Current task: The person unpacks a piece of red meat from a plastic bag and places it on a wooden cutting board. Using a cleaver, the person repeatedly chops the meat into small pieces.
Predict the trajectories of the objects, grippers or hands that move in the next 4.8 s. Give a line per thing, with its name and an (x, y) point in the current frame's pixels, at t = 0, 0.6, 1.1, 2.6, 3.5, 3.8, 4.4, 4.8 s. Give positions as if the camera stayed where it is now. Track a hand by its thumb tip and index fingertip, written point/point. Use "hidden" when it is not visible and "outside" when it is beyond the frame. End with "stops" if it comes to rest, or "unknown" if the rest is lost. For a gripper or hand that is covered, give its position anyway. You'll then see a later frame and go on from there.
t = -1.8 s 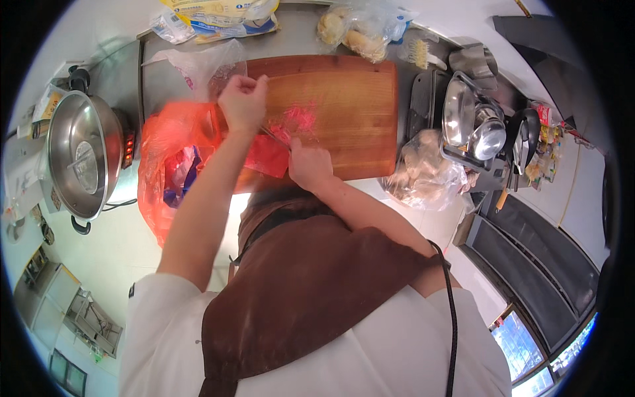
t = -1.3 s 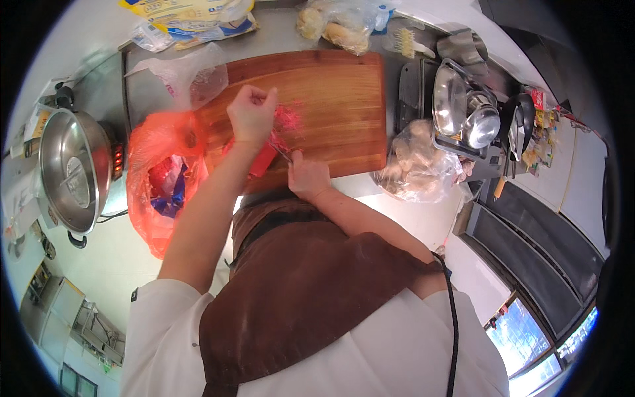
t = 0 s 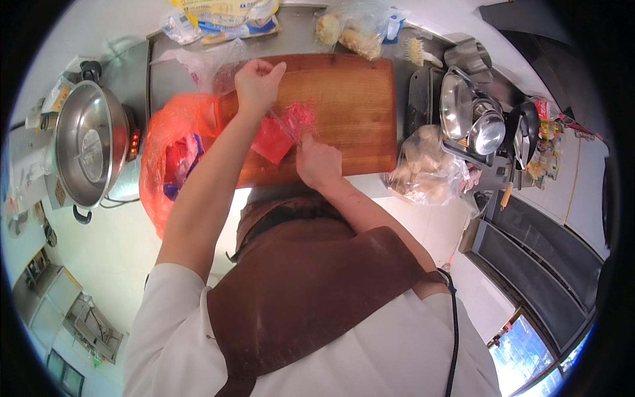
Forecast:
steel cleaver: (282, 123) (312, 96) (273, 129) (285, 115) (288, 101) (278, 103) (291, 120) (286, 122)
block of red meat: (272, 141) (276, 132) (243, 142) (276, 138) stops
left hand: (282, 65)/(272, 72) (286, 158)/(257, 116) (257, 165)/(219, 131) (287, 58)/(270, 77) (300, 51)/(281, 66) (282, 39)/(268, 62) (295, 57)/(282, 76) (283, 70)/(271, 87)
right hand: (302, 152)/(308, 146) (318, 128)/(326, 127) (292, 154)/(300, 151) (293, 130)/(297, 128) (295, 122)/(304, 116) (291, 121)/(300, 117) (301, 140)/(304, 140) (301, 143)/(302, 140)

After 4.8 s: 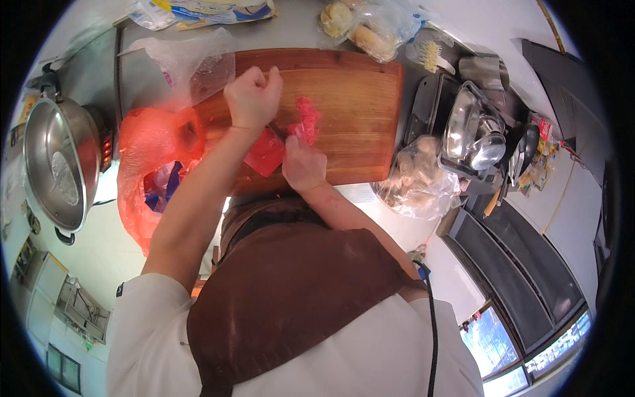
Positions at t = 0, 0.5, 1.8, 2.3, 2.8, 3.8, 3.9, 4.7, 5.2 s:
steel cleaver: (276, 129) (294, 116) (276, 142) (276, 138) (283, 146) (276, 139) (267, 127) (262, 125) (273, 133)
left hand: (276, 70)/(261, 90) (257, 85)/(250, 82) (278, 73)/(274, 85) (288, 72)/(275, 86) (289, 83)/(276, 97) (282, 80)/(269, 92) (278, 68)/(266, 80) (276, 66)/(264, 76) (283, 68)/(270, 80)
right hand: (291, 148)/(291, 146) (307, 156)/(315, 151) (296, 178)/(297, 166) (293, 176)/(296, 164) (292, 176)/(294, 166) (291, 170)/(292, 161) (285, 166)/(288, 153) (283, 164)/(285, 148) (283, 159)/(287, 150)

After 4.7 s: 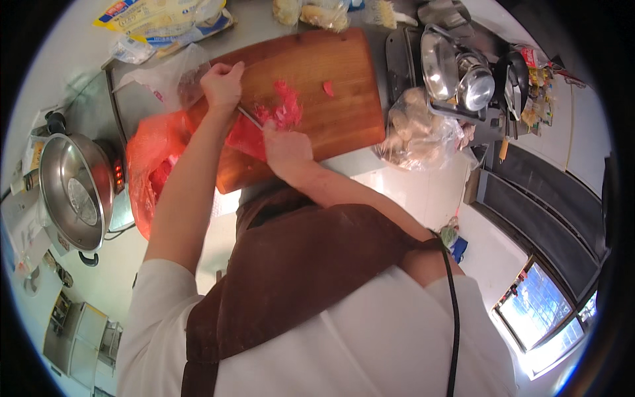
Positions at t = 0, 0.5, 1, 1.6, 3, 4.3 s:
steel cleaver: (249, 116) (261, 120) (275, 94) (257, 98) (259, 119) (254, 103)
left hand: (246, 62)/(239, 74) (252, 62)/(245, 75) (253, 55)/(248, 53) (248, 151)/(233, 136) (252, 60)/(238, 84) (247, 46)/(235, 65)
right hand: (278, 147)/(278, 133) (278, 143)/(279, 134) (290, 124)/(299, 116) (275, 128)/(283, 120) (273, 134)/(279, 134) (272, 128)/(275, 119)

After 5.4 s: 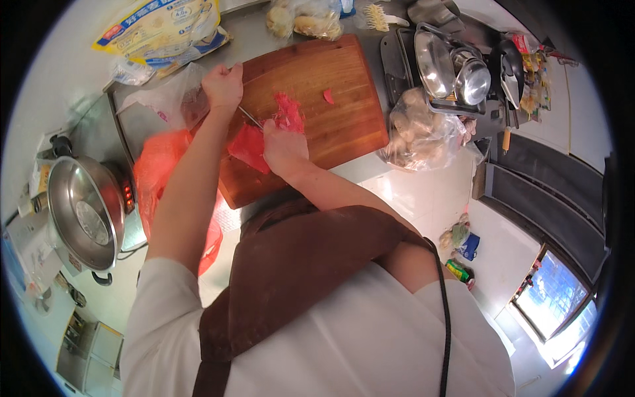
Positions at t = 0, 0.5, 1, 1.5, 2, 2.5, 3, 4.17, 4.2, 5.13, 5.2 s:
steel cleaver: (249, 116) (265, 111) (294, 98) (266, 121) (262, 122) (261, 126) (275, 101) (286, 119) (285, 119) (285, 117) (283, 124)
block of red meat: (249, 148) (249, 148) (263, 146) (257, 152) (257, 152) (257, 152) (267, 157) (231, 153) stops
left hand: (245, 62)/(235, 81) (257, 63)/(247, 65) (273, 166)/(249, 126) (250, 96)/(233, 88) (253, 63)/(245, 86) (248, 71)/(242, 93) (271, 134)/(252, 117) (266, 63)/(262, 75) (265, 63)/(261, 76) (263, 63)/(257, 79) (261, 68)/(257, 85)
right hand: (272, 140)/(275, 134) (279, 129)/(288, 125) (301, 131)/(305, 124) (280, 146)/(290, 142) (283, 149)/(285, 141) (281, 149)/(283, 142) (294, 131)/(302, 126) (315, 141)/(313, 132) (315, 141)/(313, 132) (313, 138)/(311, 131) (313, 145)/(312, 138)

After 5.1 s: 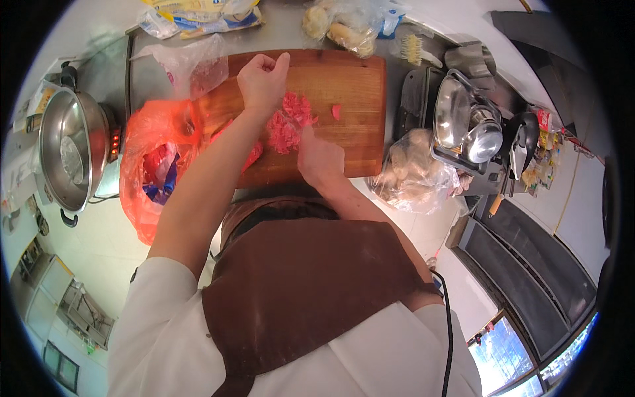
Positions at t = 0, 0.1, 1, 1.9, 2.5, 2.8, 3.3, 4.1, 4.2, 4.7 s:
steel cleaver: (288, 117) (284, 124) (293, 114) (293, 115) (300, 108) (300, 113) (300, 116) (311, 108) (317, 110) (314, 114)
left hand: (286, 58)/(275, 71) (282, 62)/(272, 76) (280, 55)/(273, 70) (288, 57)/(279, 69) (288, 53)/(280, 67) (289, 55)/(282, 68) (290, 56)/(281, 70) (297, 90)/(289, 89) (303, 126)/(299, 121) (282, 113)/(281, 111)
right hand: (308, 147)/(309, 139) (306, 153)/(307, 146) (318, 141)/(320, 133) (308, 134)/(314, 130) (323, 134)/(324, 127) (323, 141)/(325, 133) (319, 145)/(322, 129) (327, 141)/(336, 137) (330, 144)/(339, 141) (321, 149)/(333, 147)

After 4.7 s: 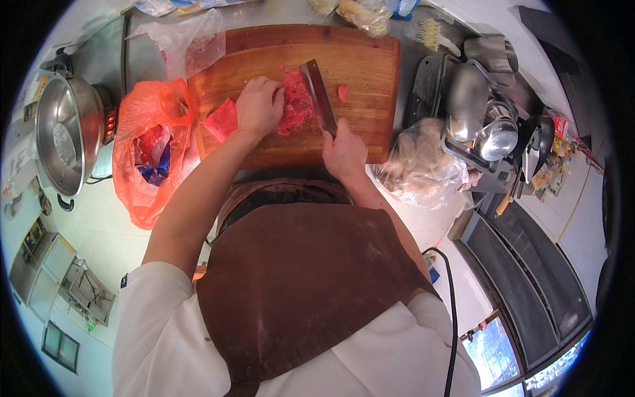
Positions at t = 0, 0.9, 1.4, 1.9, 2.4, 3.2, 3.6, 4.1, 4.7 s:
steel cleaver: (319, 94) (309, 91) (309, 90) (312, 91) (333, 88) (290, 100) (289, 100) (283, 99) (285, 105)
left hand: (284, 92)/(282, 90) (307, 24)/(303, 36) (306, 27)/(301, 38) (307, 29)/(302, 40) (299, 110)/(294, 107) (270, 41)/(272, 48) (283, 31)/(277, 51) (274, 30)/(272, 51) (272, 40)/(269, 61)
right hand: (325, 132)/(337, 130) (326, 124)/(333, 121) (328, 125)/(332, 119) (320, 117)/(330, 114) (336, 128)/(347, 126) (310, 138)/(315, 129) (309, 137)/(313, 124) (306, 133)/(314, 125) (311, 134)/(313, 125)

